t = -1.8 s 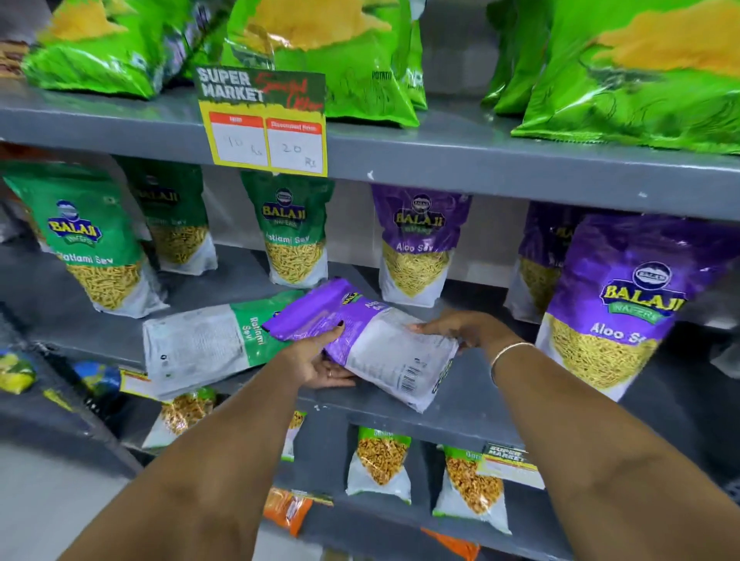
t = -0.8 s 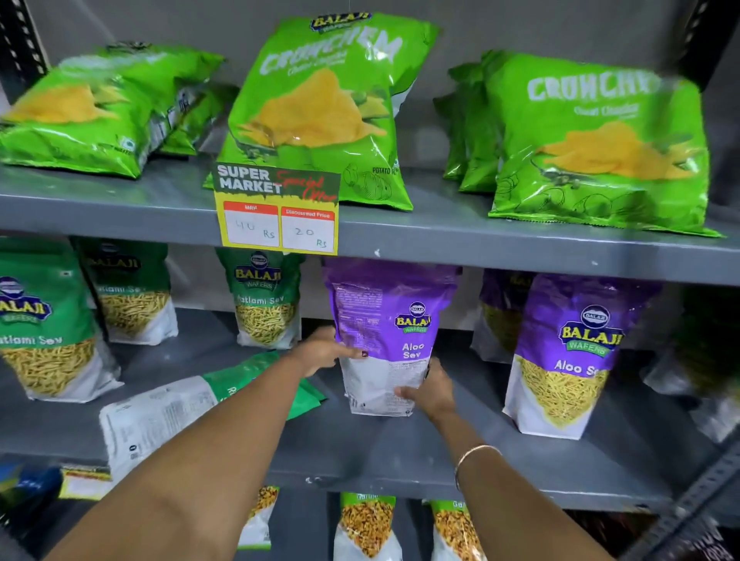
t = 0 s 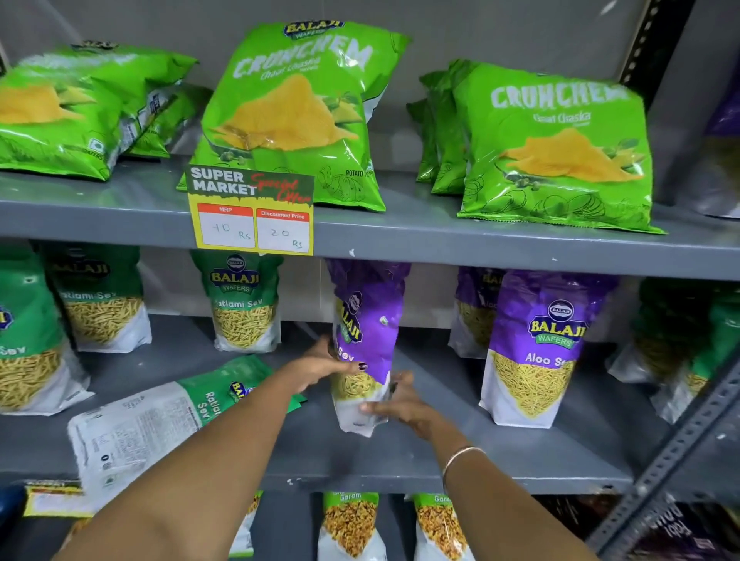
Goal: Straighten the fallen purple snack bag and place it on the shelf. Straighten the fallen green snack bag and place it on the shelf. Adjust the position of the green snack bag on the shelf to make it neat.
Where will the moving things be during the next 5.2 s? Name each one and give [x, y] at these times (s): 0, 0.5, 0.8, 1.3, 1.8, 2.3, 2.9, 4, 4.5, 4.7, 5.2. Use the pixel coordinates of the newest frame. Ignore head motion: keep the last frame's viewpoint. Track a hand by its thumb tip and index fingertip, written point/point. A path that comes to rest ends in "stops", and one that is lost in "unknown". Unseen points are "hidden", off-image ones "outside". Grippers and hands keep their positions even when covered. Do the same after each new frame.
green Ratlami Sev snack bag: [173, 422] [173, 422] [173, 422] [173, 427] [113, 411] [168, 329] [170, 341] [204, 332] [210, 329] stops
left hand: [360, 372]/[346, 344] [346, 373]/[332, 352] [349, 377]/[331, 359] [199, 384]/[199, 380] [134, 418]/[130, 413] [180, 382]/[177, 347] [152, 386]/[168, 372] [183, 383]/[176, 346] [122, 411]/[107, 419] [15, 423]/outside outside
right hand: [361, 412]/[381, 382] [388, 392]/[387, 373] [387, 392]/[384, 375] [264, 413]/[277, 442] [189, 402]/[199, 402] [212, 349]/[242, 322] [216, 367]/[212, 374] [200, 392]/[246, 356] [191, 429]/[206, 431] [83, 426]/[85, 438] outside/[46, 371]

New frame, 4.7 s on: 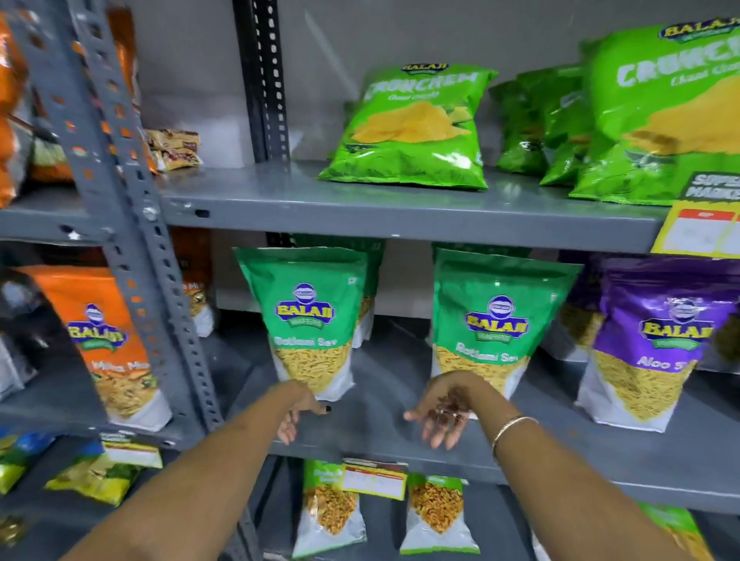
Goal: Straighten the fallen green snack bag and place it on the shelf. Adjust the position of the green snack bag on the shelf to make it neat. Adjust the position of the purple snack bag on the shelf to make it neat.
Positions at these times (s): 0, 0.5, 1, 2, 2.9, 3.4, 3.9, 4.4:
purple Aloo Sev snack bag: [656, 342] [656, 342] [656, 342] [656, 342] [656, 342] [656, 342] [642, 341] [667, 362]
green Ratlami Sev snack bag: [491, 324] [491, 324] [491, 324] [483, 331] [485, 360] [487, 357] [444, 360] [444, 360]
green Ratlami Sev snack bag: [306, 322] [314, 328] [313, 349] [286, 355] stops
left hand: [325, 407]/[292, 419] [296, 387]/[282, 366] [286, 414]/[277, 385] [456, 395]/[431, 371] [468, 431]/[444, 416] [487, 433]/[440, 402] [630, 405]/[564, 365] [658, 432]/[622, 412]
right hand: [398, 414]/[407, 426] [319, 383]/[339, 362] [312, 406]/[341, 382] [491, 403]/[510, 381] [507, 433]/[527, 409] [530, 423]/[554, 405] [661, 399]/[690, 377] [683, 431]/[673, 403]

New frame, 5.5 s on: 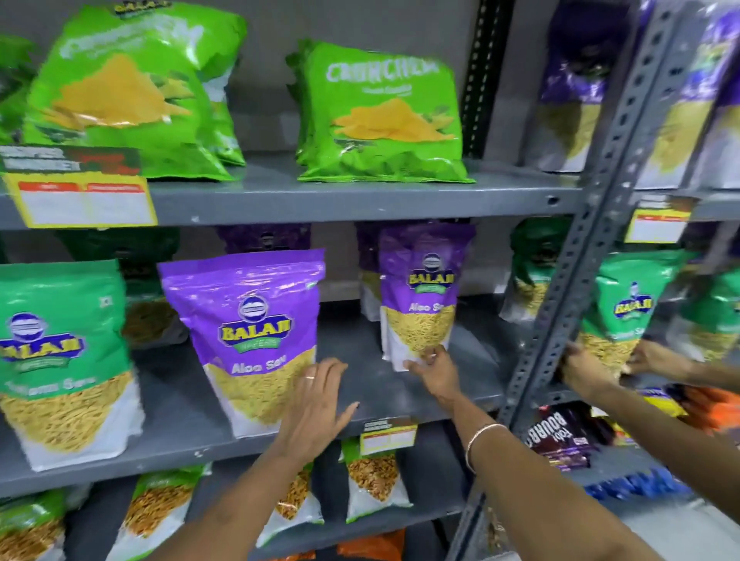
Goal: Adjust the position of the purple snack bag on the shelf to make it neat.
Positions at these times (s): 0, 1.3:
purple Aloo Sev snack bag: [422, 296] [432, 320]
left hand: [357, 399]/[343, 365] [429, 374]/[400, 358]
right hand: [401, 364]/[419, 355] [455, 371]/[457, 349]

